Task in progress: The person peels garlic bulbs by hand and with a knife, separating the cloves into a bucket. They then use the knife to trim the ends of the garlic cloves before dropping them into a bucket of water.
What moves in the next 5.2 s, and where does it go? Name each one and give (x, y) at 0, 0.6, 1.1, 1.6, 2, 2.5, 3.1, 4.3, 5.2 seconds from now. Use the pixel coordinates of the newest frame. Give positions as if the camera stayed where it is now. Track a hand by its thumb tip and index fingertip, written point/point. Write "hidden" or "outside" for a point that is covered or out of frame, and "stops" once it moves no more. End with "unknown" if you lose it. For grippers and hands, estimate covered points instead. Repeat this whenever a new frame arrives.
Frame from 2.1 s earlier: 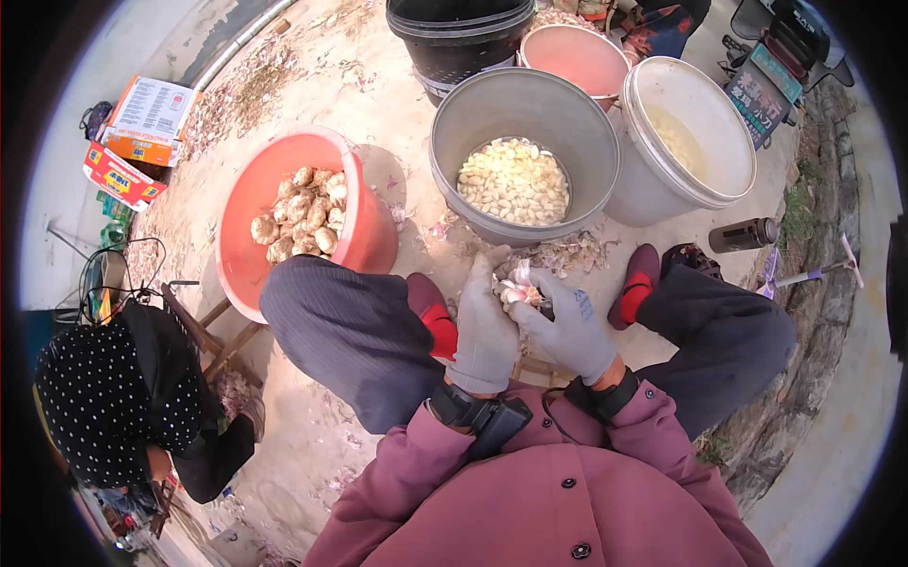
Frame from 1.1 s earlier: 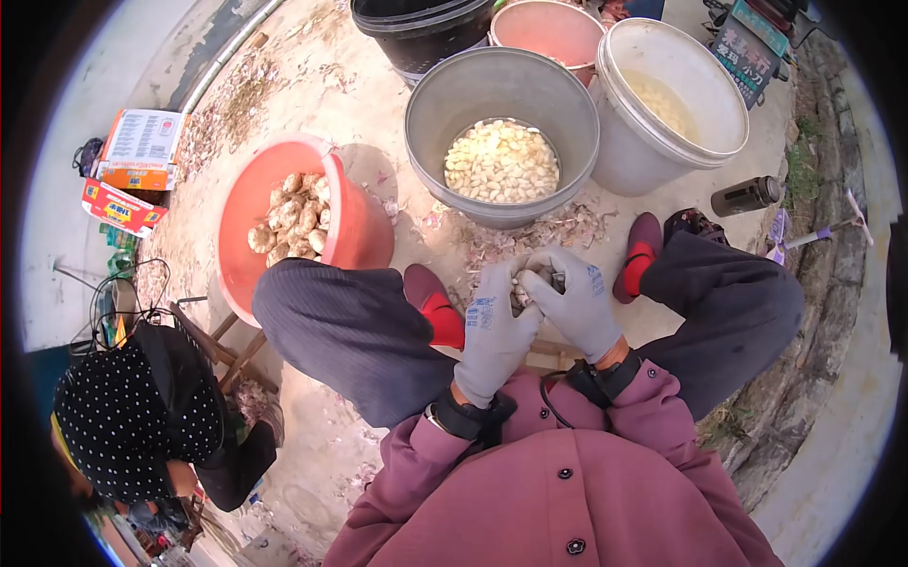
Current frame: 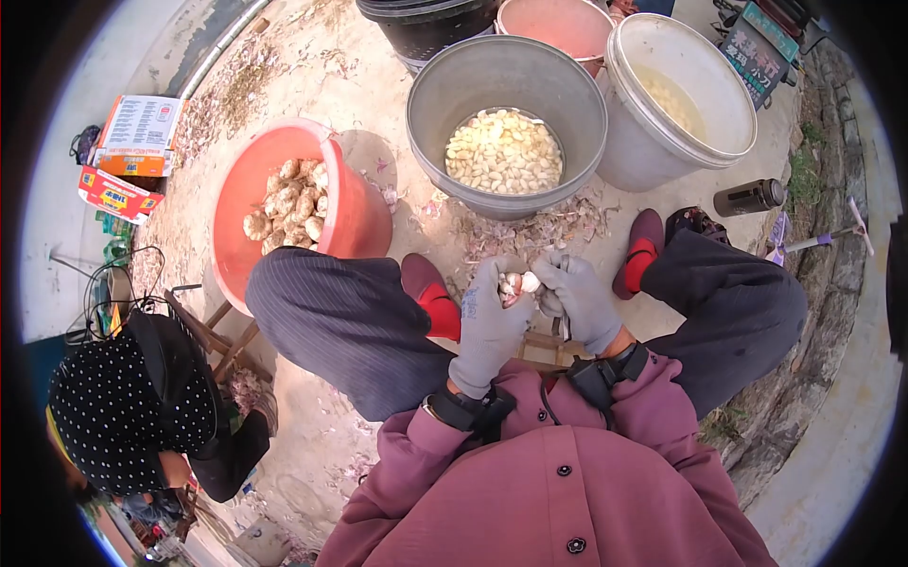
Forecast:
partly peeled garlic bulb: (514, 286) (504, 283) (503, 283) (500, 279) (506, 281) (503, 280) (493, 283) (494, 287) (494, 292)
small knife: (560, 320) (553, 315) (555, 310) (553, 311) (554, 313) (556, 306) (556, 276) stops
peeled white garlic clove: (529, 282) (525, 274) (524, 273) (521, 267) (525, 264) (530, 261) (518, 265) (517, 273) (514, 279)
left hand: (521, 293)/(520, 268) (522, 280)/(517, 273) (524, 284)/(519, 265) (516, 278)/(514, 257) (527, 282)/(526, 259) (522, 274)/(521, 266) (514, 277)/(516, 271) (509, 283)/(511, 275) (511, 292)/(508, 294)
right hand: (539, 259)/(539, 283) (537, 271)/(528, 281) (534, 268)/(522, 272) (538, 265)/(530, 276) (534, 260)/(520, 267) (544, 255)/(533, 261) (530, 270)/(524, 260) (529, 276)/(524, 267) (528, 271)/(523, 271)

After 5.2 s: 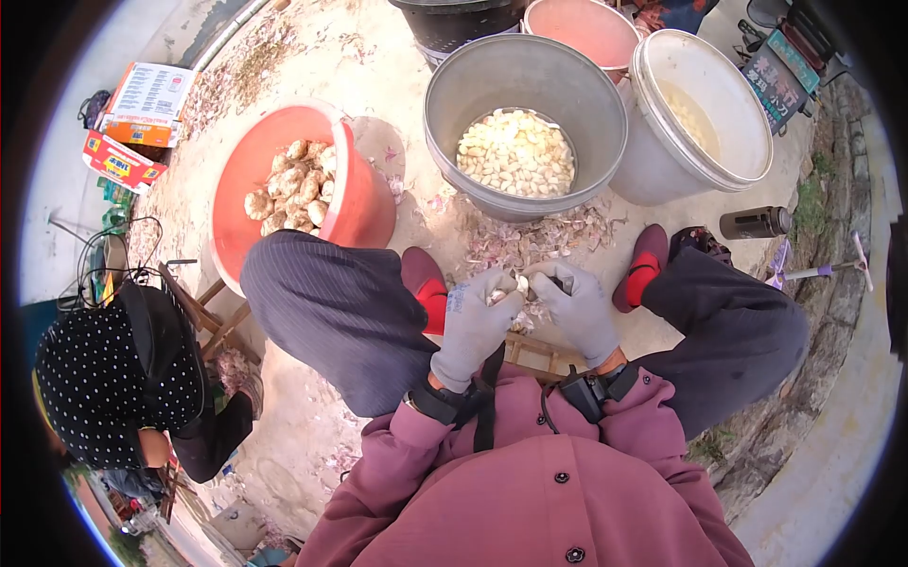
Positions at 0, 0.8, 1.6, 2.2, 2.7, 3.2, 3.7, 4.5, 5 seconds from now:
partly peeled garlic bulb: (499, 295) (506, 278) (514, 269) (522, 278) (523, 285) (528, 286) (535, 284) (513, 285) (517, 285)
small knife: (559, 285) (581, 304) (582, 283) (583, 268) (577, 288) (571, 309) (565, 329) (556, 324) (551, 321)
peeled white garlic clove: (521, 283) (575, 248) hidden hidden hidden hidden hidden hidden hidden
left hand: (516, 297)/(513, 299) (509, 281)/(511, 296) (523, 286)/(519, 255) (532, 292)/(524, 262) (534, 297)/(533, 256) (532, 294)/(533, 256) (535, 293)/(532, 255) (520, 288)/(515, 256) (524, 291)/(521, 257)
right hand: (536, 277)/(530, 276) (595, 242)/(577, 260) (704, 199)/(698, 180) (557, 263)/(550, 252) (538, 273)/(533, 277) (546, 267)/(542, 283) (546, 304)/(536, 279) (535, 273)/(526, 273) (536, 266)/(526, 279)

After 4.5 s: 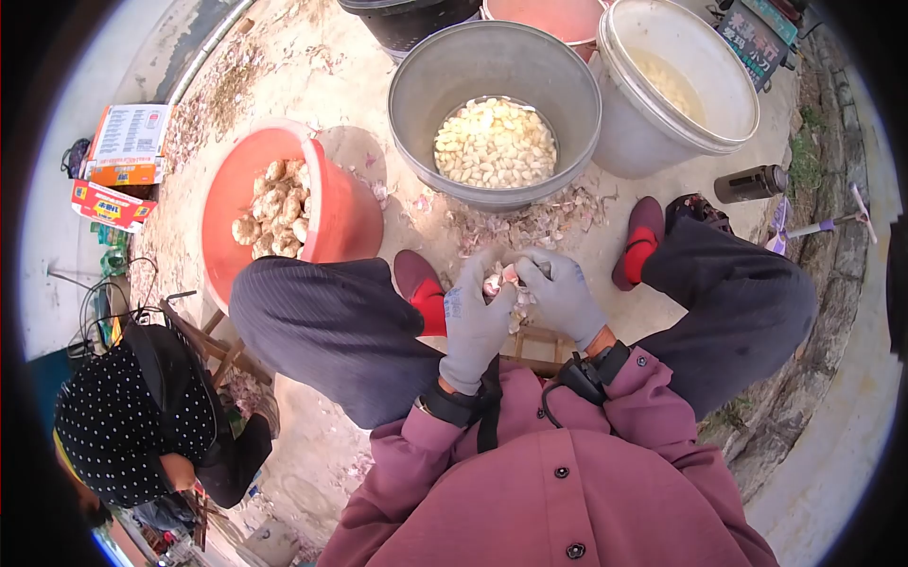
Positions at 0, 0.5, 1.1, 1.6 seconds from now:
pale garlic clove: hidden (515, 271) (525, 264) (534, 258)
right hand: (520, 266)/(512, 266) (520, 259)/(511, 273) (517, 265)/(506, 263) (551, 241)/(522, 258)

